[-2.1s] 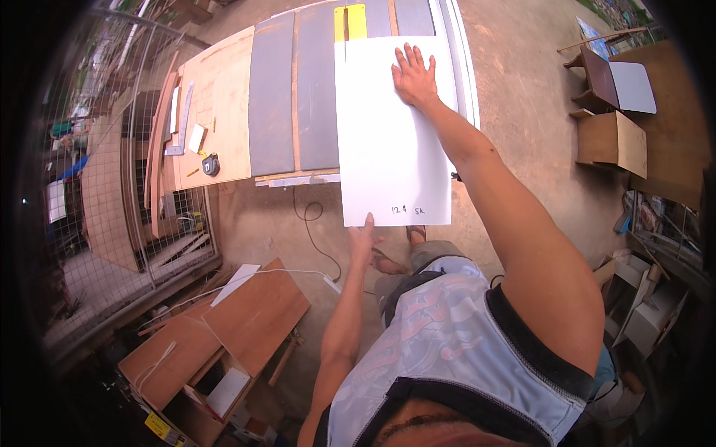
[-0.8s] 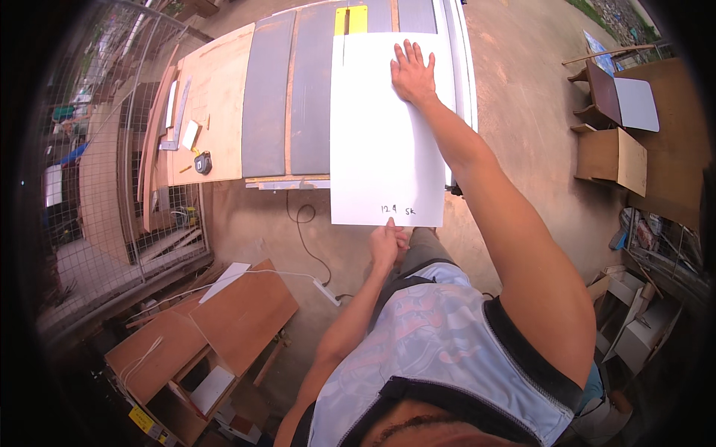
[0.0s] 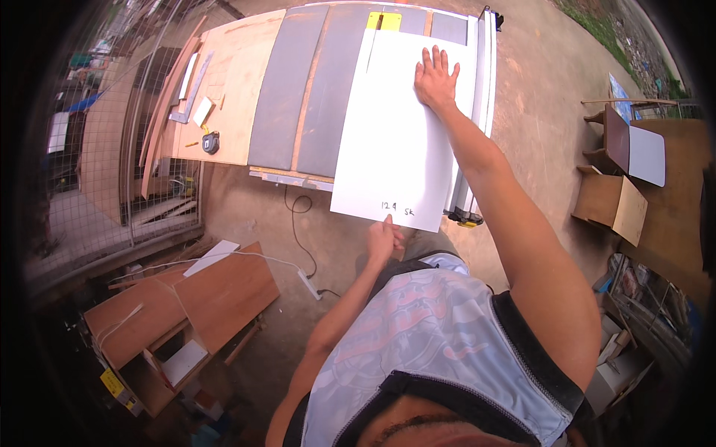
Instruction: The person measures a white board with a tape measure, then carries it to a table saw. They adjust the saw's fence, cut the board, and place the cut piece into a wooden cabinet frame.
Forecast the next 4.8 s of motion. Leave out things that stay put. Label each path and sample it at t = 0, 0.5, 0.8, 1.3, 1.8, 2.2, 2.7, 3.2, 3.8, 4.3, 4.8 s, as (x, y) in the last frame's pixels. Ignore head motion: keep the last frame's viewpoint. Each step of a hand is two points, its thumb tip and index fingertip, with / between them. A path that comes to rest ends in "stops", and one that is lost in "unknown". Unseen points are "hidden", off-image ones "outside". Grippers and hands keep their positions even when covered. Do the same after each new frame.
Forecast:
white board marked 12.4 SK: (401, 127) (402, 119) (404, 113) (406, 104) (407, 96) (407, 87) (409, 81) (412, 72) (412, 65) (410, 62) (413, 55)
left hand: (389, 215)/(397, 229) (391, 206)/(398, 220) (392, 200)/(398, 215) (393, 191)/(399, 206) (395, 182)/(401, 197) (396, 173)/(403, 188) (398, 161)/(405, 177) (400, 152)/(407, 167) (403, 139)/(410, 155) (406, 127)/(412, 142) (407, 115)/(414, 130)

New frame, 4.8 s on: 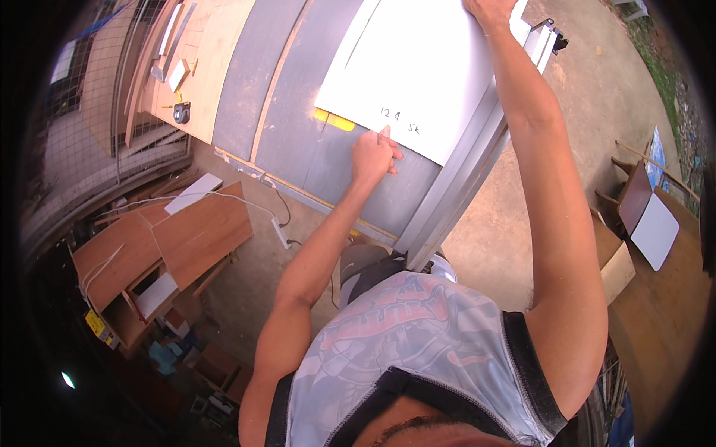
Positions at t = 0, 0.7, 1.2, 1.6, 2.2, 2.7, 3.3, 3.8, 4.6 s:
white board marked 12.4 SK: (423, 47) (428, 33) (429, 29) (432, 23) (437, 16) (449, 4) outside outside outside
left hand: (388, 129)/(393, 147) (396, 114)/(400, 132) (399, 107)/(403, 127) (402, 103)/(407, 122) (408, 87)/(414, 106) (417, 69)/(422, 82) (425, 53)/(428, 63) (438, 32)/(439, 45) (454, 10)/(455, 9)
right hand: outside outside outside outside outside (447, 25)/outside (447, 75)/(444, 33) (458, 59)/(452, 16) (467, 34)/(459, 3)

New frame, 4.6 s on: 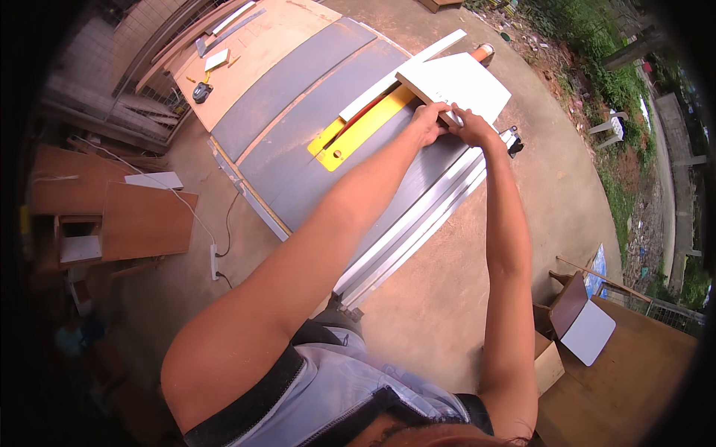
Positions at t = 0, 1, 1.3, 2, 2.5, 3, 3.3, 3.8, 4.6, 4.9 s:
white board marked 12.4 SK: (459, 86) (221, 276) (217, 341) (181, 335) (163, 347) (147, 368) (140, 374) (131, 391) (108, 387) (98, 377)
left hand: (444, 106)/(445, 106) (214, 306)/(226, 300) (232, 376)/(240, 370) (175, 371)/(181, 366) (176, 385)/(178, 379) (167, 401)/(169, 397) (162, 402)/(165, 399) (155, 406)/(157, 403) (127, 402)/(129, 401) (114, 395)/(116, 394)
right hand: (447, 128)/(450, 103) (222, 290)/(225, 270) (206, 336)/(207, 331) (185, 304)/(190, 301) (154, 320)/(160, 323) (136, 349)/(142, 348) (128, 361)/(132, 360) (121, 388)/(123, 387) (100, 384)/(101, 383) (93, 374)/(94, 374)

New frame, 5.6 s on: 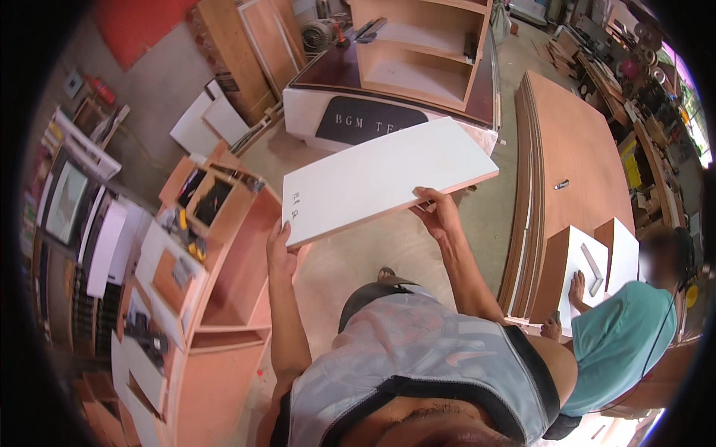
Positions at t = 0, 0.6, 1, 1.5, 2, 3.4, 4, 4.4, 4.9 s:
white board marked 12.4 SK: (386, 177) (407, 59) (415, 45) (413, 49) (418, 45) stops
left hand: (288, 223)/(291, 212) (337, 53)/(342, 50) (357, 34)/(361, 34) (353, 36)/(352, 37) (359, 40)/(354, 34) (359, 44)/(362, 51) stops
right hand: (422, 190)/(418, 186) (429, 73)/(428, 74) (429, 57)/(430, 58) (428, 55)/(430, 57) (441, 53)/(441, 53) (441, 43)/(440, 48) (443, 43)/(438, 55) (470, 61)/(465, 68) (487, 73)/(481, 76)

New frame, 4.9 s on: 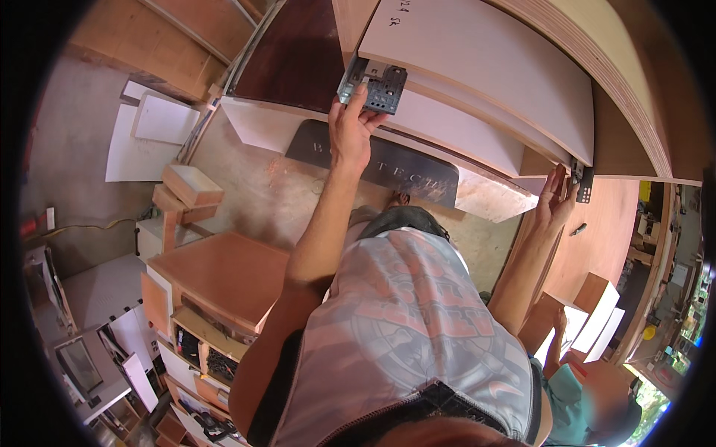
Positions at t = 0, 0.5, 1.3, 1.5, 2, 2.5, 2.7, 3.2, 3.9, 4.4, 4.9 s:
white board marked 12.4 SK: (490, 61) (490, 61) (490, 61) (490, 61) (490, 61) (490, 61) (490, 61) (498, 65) (493, 62) (502, 71) (500, 78)
left hand: (361, 88)/(362, 86) (356, 91)/(359, 88) (367, 68)/(327, 45) (371, 65)/(329, 33) (361, 56)/(334, 40) (358, 57)/(325, 44) (349, 57)/(308, 43) (439, 78)/(440, 77) (443, 69)/(442, 69) (431, 69)/(428, 67) (437, 77)/(438, 76)
right hand: (579, 186)/(568, 176) (575, 186)/(567, 177) (575, 187)/(566, 177) (571, 185)/(566, 176) (571, 187)/(568, 177) (583, 197)/(589, 211) (589, 188)/(588, 190) (574, 142)/(561, 131) (573, 141)/(564, 131) (567, 141)/(555, 133) (563, 145)/(549, 131)

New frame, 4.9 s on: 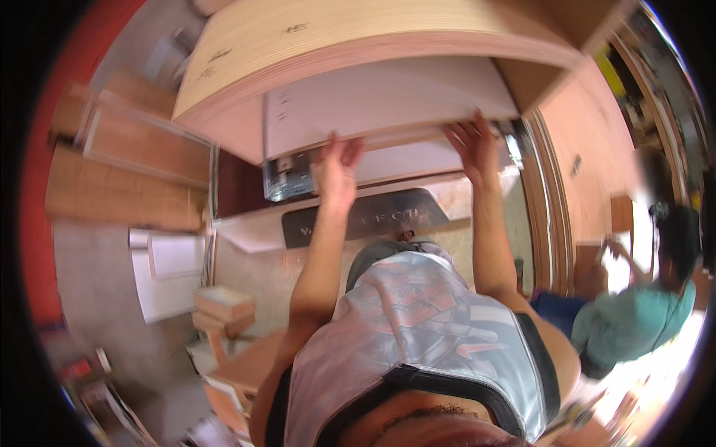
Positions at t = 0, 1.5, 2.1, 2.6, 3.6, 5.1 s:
white board marked 12.4 SK: (386, 103) (379, 73) (378, 76) (365, 95) hidden hidden
left hand: (335, 139)/(340, 135) outside outside (374, 361)/(380, 363) (475, 394)/(478, 389) outside
right hand: (478, 115)/(462, 112) (416, 79)/(397, 77) (411, 75)/(395, 81) (348, 157)/(344, 158) outside/(378, 446) outside

